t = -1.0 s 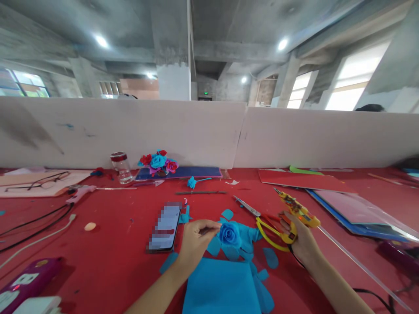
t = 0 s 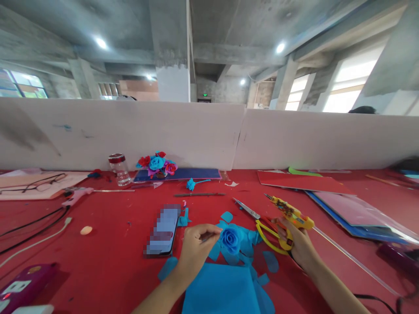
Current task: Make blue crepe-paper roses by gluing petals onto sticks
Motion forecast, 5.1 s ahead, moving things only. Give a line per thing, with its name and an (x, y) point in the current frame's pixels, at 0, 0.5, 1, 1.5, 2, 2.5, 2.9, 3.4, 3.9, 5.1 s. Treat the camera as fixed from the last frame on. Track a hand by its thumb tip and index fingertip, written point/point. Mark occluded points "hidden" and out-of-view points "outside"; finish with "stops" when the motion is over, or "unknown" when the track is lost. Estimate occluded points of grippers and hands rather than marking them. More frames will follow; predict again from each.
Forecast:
blue paper rose on a stick: (230, 240) (228, 236) (218, 205) (222, 208) stops
yellow hot glue gun: (293, 215) (293, 215) (295, 233) (263, 240) (258, 239) (259, 238) (258, 237) (257, 239) (264, 238) (262, 240)
right hand: (280, 218)/(277, 221) (279, 217)/(276, 221) (272, 236)/(276, 230) (252, 242)/(255, 249) (249, 241)/(256, 250) (251, 241)/(255, 247) (252, 240)/(256, 247) (251, 242)/(256, 251) (255, 241)/(259, 246) (252, 243)/(254, 237)

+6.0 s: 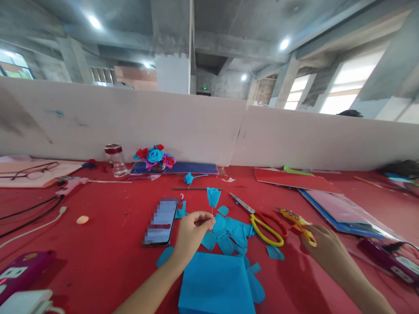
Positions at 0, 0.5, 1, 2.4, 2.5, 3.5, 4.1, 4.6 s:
blue crepe-paper petal: (257, 289) (257, 289) (255, 281) (226, 266) (225, 268) (230, 258) (233, 228) (236, 221)
right hand: (300, 236)/(293, 233) (276, 273)/(258, 260) (265, 282)/(252, 272) (232, 282)/(223, 277) (232, 278)/(224, 281) (237, 254)/(230, 255) (238, 226)/(237, 226) (235, 221)/(236, 223)

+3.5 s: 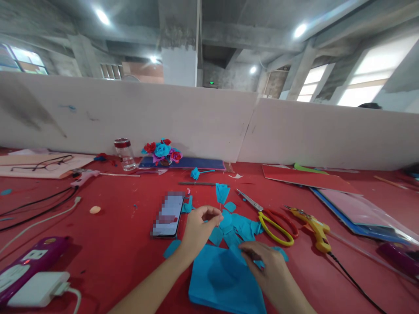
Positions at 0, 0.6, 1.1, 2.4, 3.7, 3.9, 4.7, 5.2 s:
blue paper rose on a stick: (222, 194) (224, 195) (226, 197) (228, 201) (230, 201) stops
blue crepe-paper petal: (238, 255) (242, 224) (246, 218) (228, 201) (233, 202) stops
right hand: (244, 251)/(237, 252) (247, 223)/(246, 223) (244, 218)/(245, 219) (229, 203)/(235, 207) (237, 207)/(240, 213) (237, 210)/(241, 217) (237, 204)/(237, 203) (238, 201)/(237, 206)

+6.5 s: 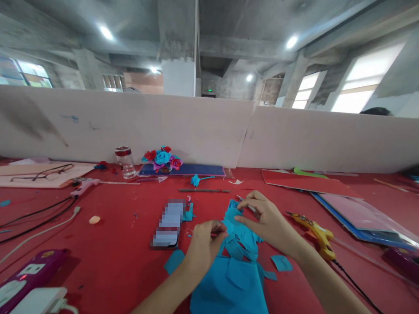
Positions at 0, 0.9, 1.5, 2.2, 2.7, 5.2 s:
blue paper rose on a stick: (233, 212) (234, 210) (233, 210) (233, 209) (239, 234) (239, 213)
yellow hot glue gun: (318, 233) (318, 233) (318, 233) (318, 233) (318, 233) (312, 251)
left hand: (227, 232)/(228, 234) (227, 230)/(229, 232) (226, 230)/(229, 232) (225, 228)/(227, 228) (226, 232)/(233, 235) (225, 224)/(228, 232)
right hand: (237, 215)/(237, 212) (242, 215)/(250, 214) (238, 218)/(244, 229) (235, 221)/(239, 229) (232, 240)/(228, 241) (290, 250)/(290, 248)

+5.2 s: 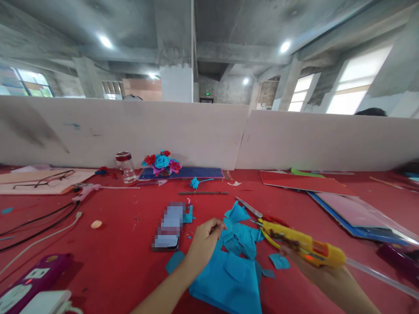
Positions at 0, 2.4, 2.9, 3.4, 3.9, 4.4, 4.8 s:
blue paper rose on a stick: (237, 213) (234, 215) (234, 210) (234, 208) (248, 229) (253, 242) (253, 243)
yellow hot glue gun: (304, 246) (283, 236) (319, 227) (316, 228) (312, 230) stops
left hand: (223, 224)/(227, 232) (225, 225)/(223, 238) (225, 221)/(225, 232) (224, 220)/(225, 232) (231, 233)/(233, 249) (234, 244)/(239, 261) (233, 244)/(238, 261)
right hand: (285, 247)/(286, 245) (269, 240)/(266, 241) (303, 228)/(307, 234) unknown

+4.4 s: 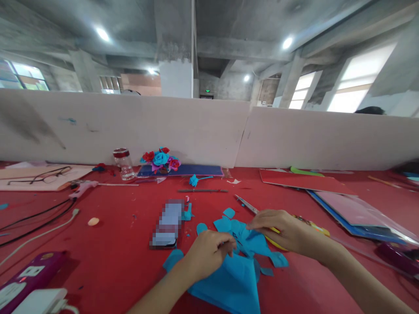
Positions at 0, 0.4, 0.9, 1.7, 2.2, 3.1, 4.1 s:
blue paper rose on a stick: (252, 241) (252, 242) (251, 240) (247, 233) (243, 241) (231, 208) (227, 212)
left hand: (233, 242)/(237, 259) (232, 242)/(237, 260) (229, 241)/(236, 256) (229, 234)/(236, 247) (229, 231)/(232, 237) (220, 219)/(218, 219) (220, 219)/(220, 223)
right hand: (257, 229)/(247, 231) (258, 232)/(248, 237) (256, 235)/(251, 244) (261, 235)/(250, 234) (232, 242)/(224, 227) (227, 222)/(225, 228) (224, 226)/(221, 236)

